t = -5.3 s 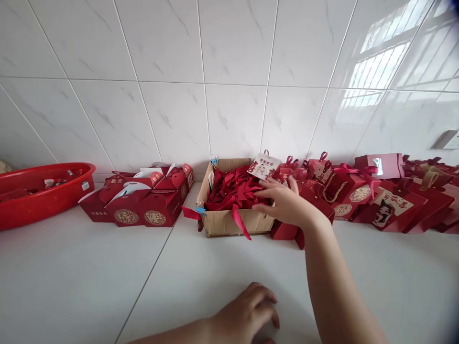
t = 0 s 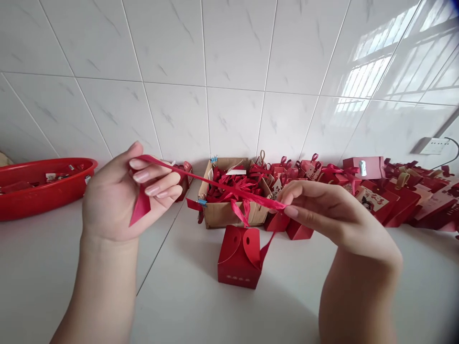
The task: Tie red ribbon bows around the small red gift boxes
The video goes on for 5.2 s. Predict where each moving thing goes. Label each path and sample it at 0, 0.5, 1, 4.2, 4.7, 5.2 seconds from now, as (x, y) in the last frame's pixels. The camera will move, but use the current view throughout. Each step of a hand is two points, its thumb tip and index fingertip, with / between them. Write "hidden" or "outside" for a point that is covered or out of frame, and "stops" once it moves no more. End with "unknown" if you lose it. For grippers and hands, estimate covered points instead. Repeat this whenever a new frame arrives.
red satin ribbon: (233, 191) (227, 181) (258, 186) (331, 270) (301, 252) (291, 255)
left hand: (147, 148)/(129, 173) (119, 141)/(108, 151) (125, 147)/(126, 134) (230, 259)/(230, 248) (241, 253)/(243, 247) (243, 246)/(240, 248)
right hand: (287, 210)/(285, 214) (303, 202)/(304, 195) (380, 223)/(384, 222) (298, 207)/(315, 220) (271, 236)/(285, 226) (269, 236)/(276, 229)

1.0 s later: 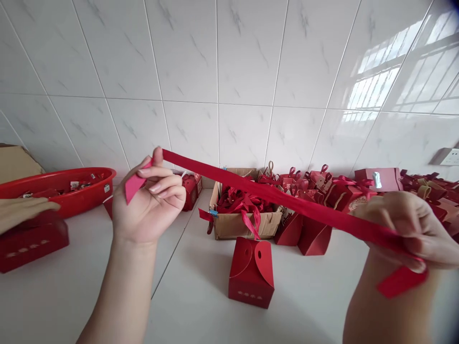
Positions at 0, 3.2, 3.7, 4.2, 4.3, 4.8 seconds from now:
red satin ribbon: (276, 197) (351, 286) (317, 265) (305, 268) (306, 269) (297, 273)
left hand: (152, 158)/(155, 146) (243, 268)/(243, 257) (253, 263)/(254, 256) (255, 255)/(252, 258) (257, 253)/(253, 258) (264, 234)/(258, 245)
right hand: (403, 238)/(407, 238) (312, 218)/(330, 232) (284, 247)/(298, 236) (281, 246)/(289, 240) (281, 246)/(289, 243) (273, 233)/(266, 234)

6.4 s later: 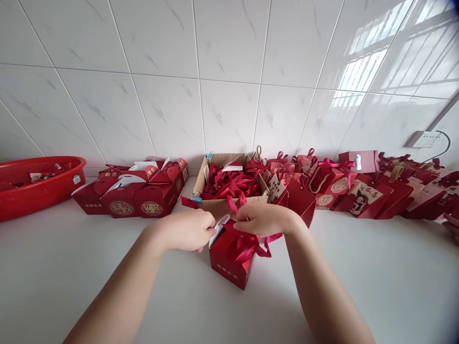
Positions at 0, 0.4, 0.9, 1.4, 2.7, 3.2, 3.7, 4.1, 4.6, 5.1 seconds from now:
red satin ribbon: (251, 244) (252, 245) (251, 246) (232, 225) (222, 225) (228, 225) (224, 220) (211, 216) (218, 195) (226, 199)
left hand: (215, 233)/(201, 243) (216, 243)/(201, 252) (220, 231)/(212, 237) (200, 184)/(202, 196) unknown
right hand: (238, 227)/(253, 226) (234, 226)/(250, 225) (238, 229)/(252, 229) (249, 220)/(254, 222) (262, 230)/(280, 234) (279, 189)/(289, 206) (299, 206)/(280, 193) (262, 193)/(252, 173) (234, 183)/(227, 178) (223, 190)/(225, 180)

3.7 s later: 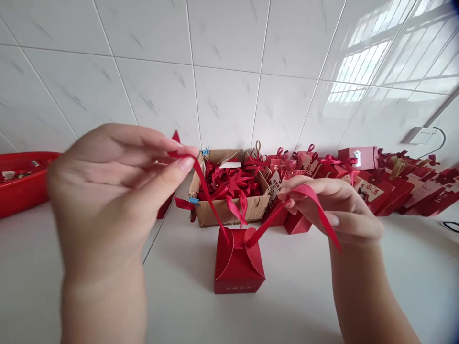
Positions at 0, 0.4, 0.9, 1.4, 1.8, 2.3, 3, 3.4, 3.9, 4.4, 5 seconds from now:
small red gift box: (239, 262) (232, 268) (234, 270) (234, 268) (237, 267) (236, 272) stops
red satin ribbon: (228, 237) (212, 231) (221, 206) (231, 209) (256, 178) (232, 211) (227, 211) (227, 212) (226, 213) (235, 218) (243, 203)
left hand: (191, 160)/(169, 146) (191, 156)/(185, 157) (214, 172)/(222, 155) (231, 176)/(239, 174) (251, 196)/(247, 170) (238, 178)/(237, 181) (230, 168)/(225, 190) (231, 169)/(223, 192) (231, 168)/(223, 191) (256, 190)/(251, 204) (248, 191)/(244, 187)
right hand: (318, 216)/(293, 199) (272, 199)/(261, 176) (240, 189)/(231, 183) (226, 197)/(229, 185) (247, 181)/(252, 179) (264, 174)/(263, 164) (268, 178)/(269, 153) (267, 177)/(270, 155) (268, 178)/(272, 156) (256, 180)/(249, 165) (253, 185)/(259, 211)

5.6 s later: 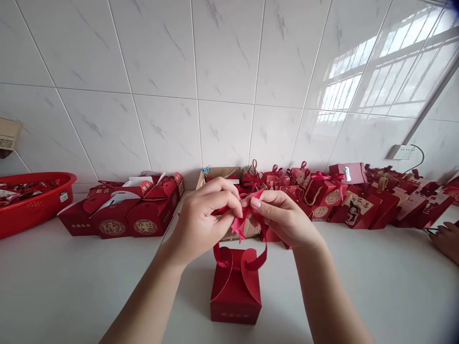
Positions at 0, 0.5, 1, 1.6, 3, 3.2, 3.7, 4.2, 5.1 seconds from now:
red satin ribbon: (244, 220) (245, 226) (234, 214) (234, 213) (237, 224) (237, 225) (240, 242) (239, 261) (245, 271)
left hand: (233, 207)/(238, 219) (237, 211)/(243, 202) (229, 204)/(237, 196) (227, 204)/(230, 195) (205, 212)/(211, 195) (201, 210)/(205, 206) (181, 227)/(185, 226) (159, 249)/(160, 248) (157, 284)/(154, 293)
right hand: (252, 202)/(252, 220) (252, 215)/(253, 230) (248, 213)/(240, 218) (246, 214)/(236, 214) (257, 234)/(258, 247) (263, 228)/(268, 244) (295, 230)/(291, 243) (319, 250)/(317, 259) (335, 272)/(334, 285)

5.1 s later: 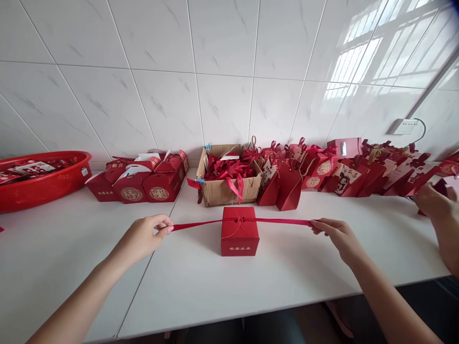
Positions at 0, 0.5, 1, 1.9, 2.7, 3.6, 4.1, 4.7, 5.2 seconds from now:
small red gift box: (240, 232) (240, 232) (246, 237) (248, 241) (247, 246) stops
red satin ribbon: (240, 220) (245, 222) (247, 222) (253, 216) (250, 214) (243, 215) stops
right hand: (312, 220)/(311, 230) (314, 222)/(312, 220) (257, 218)/(260, 217) (264, 214)/(251, 213) (251, 215)/(250, 219) (248, 217)/(245, 223) (245, 222)/(247, 232) (243, 218)/(245, 231) (244, 216)/(249, 213)

